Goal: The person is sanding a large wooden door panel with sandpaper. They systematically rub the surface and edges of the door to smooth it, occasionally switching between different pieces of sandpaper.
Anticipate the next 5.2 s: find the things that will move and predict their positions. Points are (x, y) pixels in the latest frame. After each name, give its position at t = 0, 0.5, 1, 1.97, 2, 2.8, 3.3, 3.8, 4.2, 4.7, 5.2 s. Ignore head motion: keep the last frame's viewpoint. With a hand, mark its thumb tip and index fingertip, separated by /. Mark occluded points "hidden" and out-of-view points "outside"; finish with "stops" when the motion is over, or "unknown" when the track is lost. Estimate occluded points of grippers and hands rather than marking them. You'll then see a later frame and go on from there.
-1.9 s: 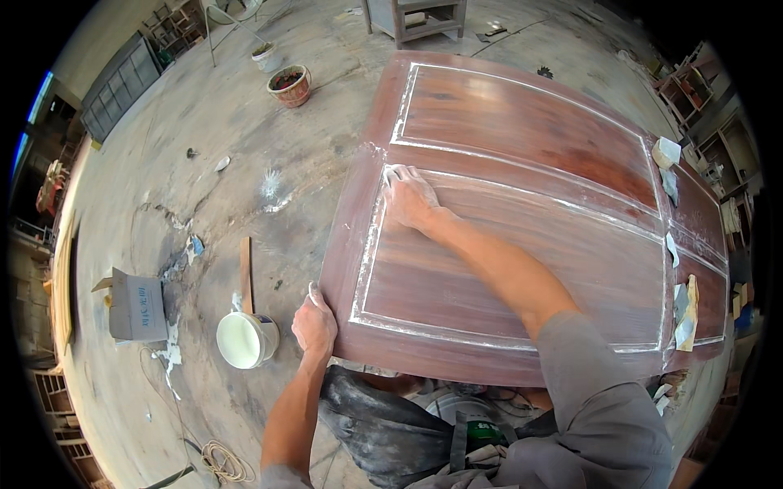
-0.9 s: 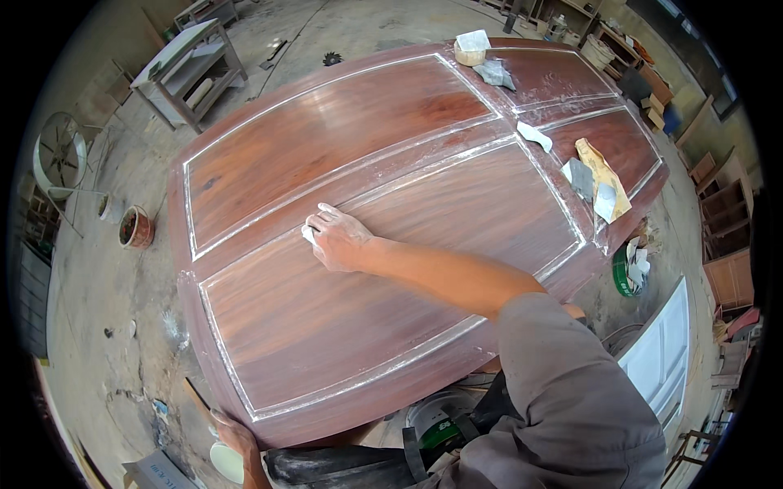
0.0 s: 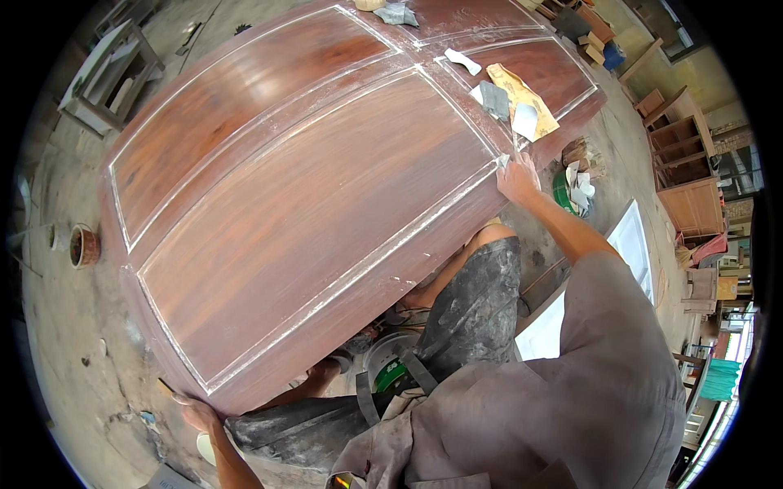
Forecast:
white folded sandpaper: (503, 161) (430, 222) (365, 258) (155, 275) (154, 272) (212, 202) (427, 73) (159, 255) (396, 101) (184, 261) (385, 122)
left hand: (175, 391)/(187, 396) (176, 384)/(193, 394) (179, 383)/(198, 387) (186, 379)/(204, 381) (186, 378)/(204, 381) (184, 394)/(203, 400) (181, 390)/(204, 400) (184, 382)/(206, 389) (176, 393)/(201, 409) (182, 389)/(203, 393) (175, 395)/(196, 404)
right hand: (498, 174)/(506, 169) (439, 244)/(427, 224) (394, 279)/(358, 274) (171, 286)/(160, 287) (168, 280)/(158, 280) (222, 227)/(211, 204) (402, 92)/(409, 95) (170, 291)/(156, 266) (383, 125)/(383, 104) (197, 289)/(184, 261) (386, 145)/(385, 127)

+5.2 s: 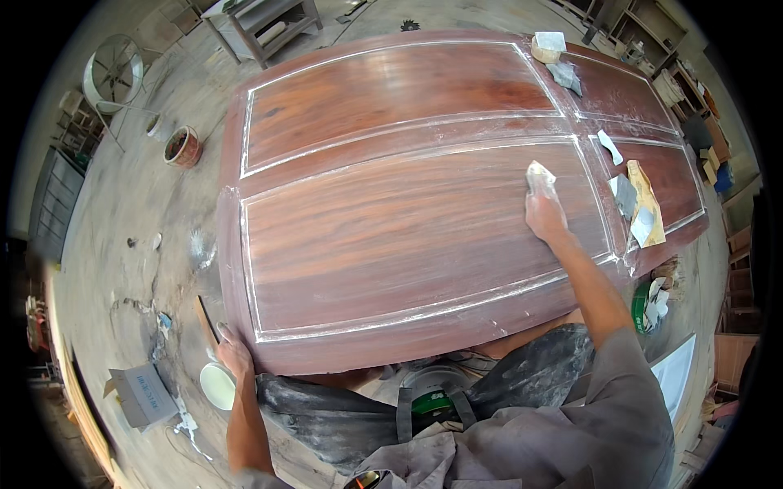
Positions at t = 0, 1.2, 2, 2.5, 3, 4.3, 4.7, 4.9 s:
white folded sandpaper: (540, 176) (605, 195) (489, 223) (399, 251) (434, 250) (599, 243) (530, 272) (534, 262)
left hand: (225, 320)/(238, 338) (231, 318)/(244, 331) (223, 319)/(239, 339) (229, 318)/(242, 329) (223, 319)/(235, 332) (223, 314)/(228, 316) (217, 311)/(227, 321) (220, 309)/(222, 316)
right hand: (534, 198)/(538, 180) (589, 212)/(593, 199) (480, 255)/(482, 223) (403, 281)/(400, 247) (428, 288)/(425, 253) (576, 256)/(585, 233) (498, 293)/(509, 266) (524, 280)/(529, 253)

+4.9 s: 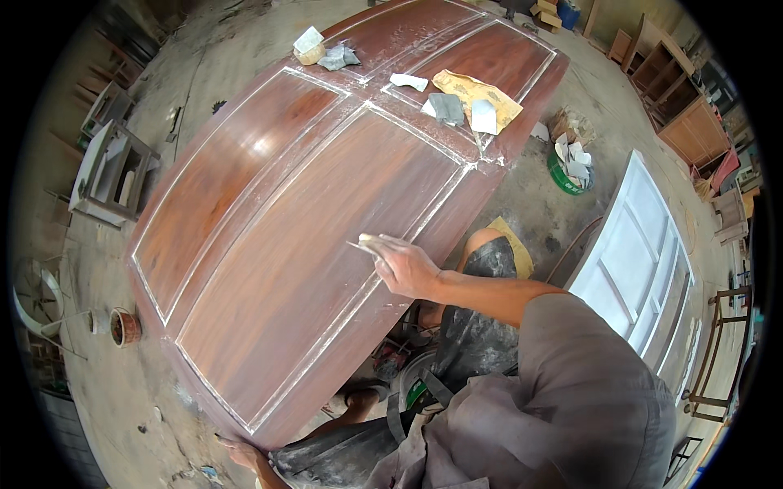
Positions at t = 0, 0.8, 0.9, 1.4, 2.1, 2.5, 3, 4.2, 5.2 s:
white folded sandpaper: (363, 243) (480, 119) (489, 122) stops
red-backed sandpaper: (447, 109) (447, 109) (446, 108) (442, 102) (460, 91) (438, 74) (443, 194) (340, 317) (391, 253)
left hand: (222, 434)/(230, 439) (221, 441)/(243, 447) (223, 440)/(243, 449) (224, 441)/(248, 452) (225, 439)/(247, 448) (226, 434)/(246, 441) stops
right hand: (385, 258)/(373, 234) (432, 117)/(439, 106) (433, 116)/(440, 106) (451, 114)/(446, 102) (456, 104)/(453, 101) (453, 69)/(453, 66) (464, 196)/(458, 184) (375, 308)/(363, 304) (408, 264)/(401, 260)

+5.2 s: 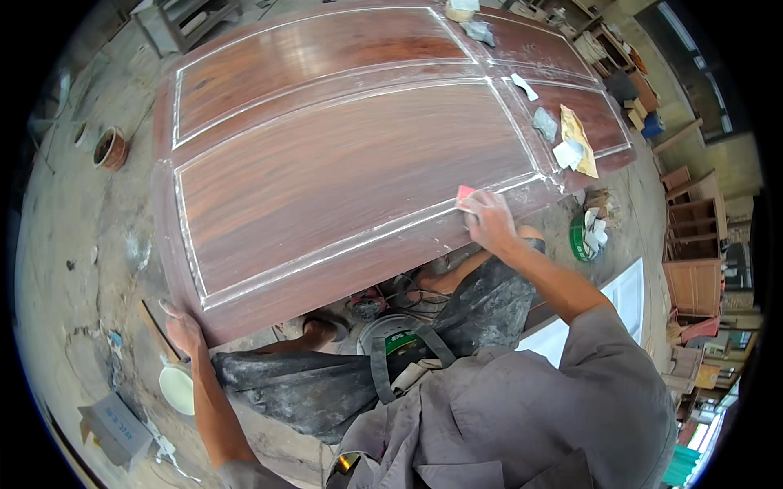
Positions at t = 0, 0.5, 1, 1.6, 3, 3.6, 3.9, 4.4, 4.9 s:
red-backed sandpaper: (466, 197) (543, 181) (525, 150) (531, 171) (243, 142) (217, 299) (201, 275) (173, 190) (170, 198)
left hand: (163, 301)/(179, 318) (159, 301)/(169, 310) (158, 310)/(171, 324) (153, 317)/(161, 325) (172, 304)/(189, 318) (177, 295)/(196, 310) (173, 295)/(195, 309) (177, 292)/(198, 305) (180, 299)/(200, 312)
right hand: (459, 219)/(455, 212) (532, 188)/(536, 184) (524, 154)/(525, 154) (533, 179)/(534, 167) (258, 141)/(247, 138) (220, 285)/(210, 286) (208, 266)/(194, 264) (188, 201)/(173, 196) (180, 211)/(168, 197)

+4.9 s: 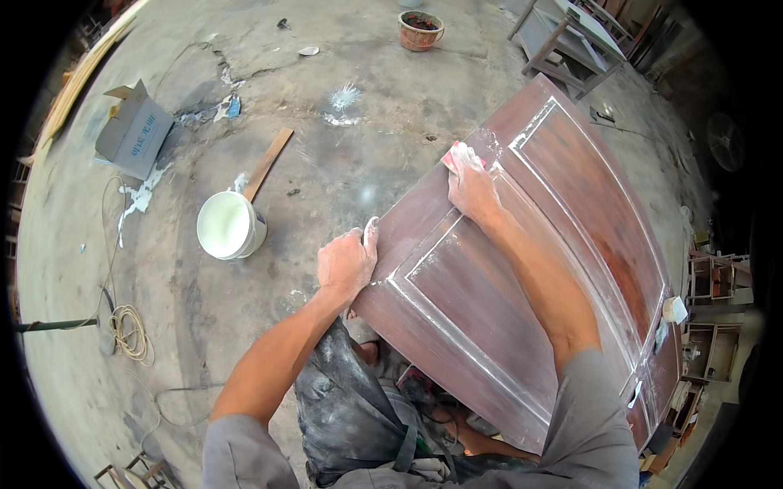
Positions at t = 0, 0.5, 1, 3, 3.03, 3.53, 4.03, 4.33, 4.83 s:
red-backed sandpaper: (454, 158) (391, 230) (344, 256) (525, 434) (532, 441) (527, 418) (572, 453) (567, 447) (567, 444)
left hand: (367, 225)/(354, 248) (358, 215)/(352, 247) (278, 210)/(306, 220) (353, 207)/(335, 208) (354, 207)/(335, 207) (338, 192)/(315, 197) (335, 179)/(321, 166) (341, 186)/(322, 175) (333, 180)/(316, 178)
right hand: (448, 177)/(453, 153) (382, 256)/(377, 218) (373, 274)/(361, 240) (495, 439)/(523, 426) (509, 447)/(536, 437) (509, 428)/(530, 415) (558, 450)/(571, 445) stops

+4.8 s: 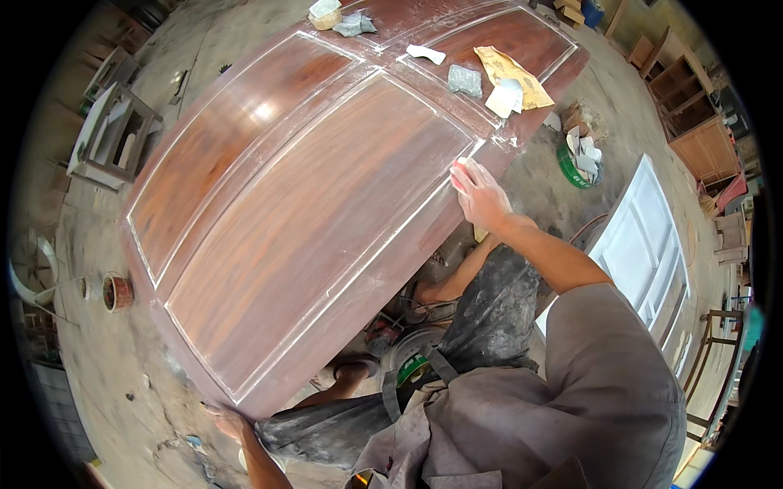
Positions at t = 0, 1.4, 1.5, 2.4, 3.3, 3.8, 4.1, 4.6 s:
red-backed sandpaper: (460, 172) (438, 119) (374, 167) (366, 130) (298, 176) (326, 142) (303, 157) (304, 172)
left hand: (206, 404)/(212, 407) (210, 399)/(221, 403) (206, 409)/(219, 412) (208, 415)/(221, 419) (208, 413)/(227, 418) (214, 418)/(233, 423) (218, 423)/(227, 425) (214, 420)/(234, 425)
right hand: (460, 193)/(455, 168) (420, 130)/(430, 110) (363, 187)/(365, 161) (357, 145)/(358, 124) (264, 154)/(273, 129) (271, 147)/(279, 118) (250, 172)/(252, 141) (250, 188)/(250, 156)

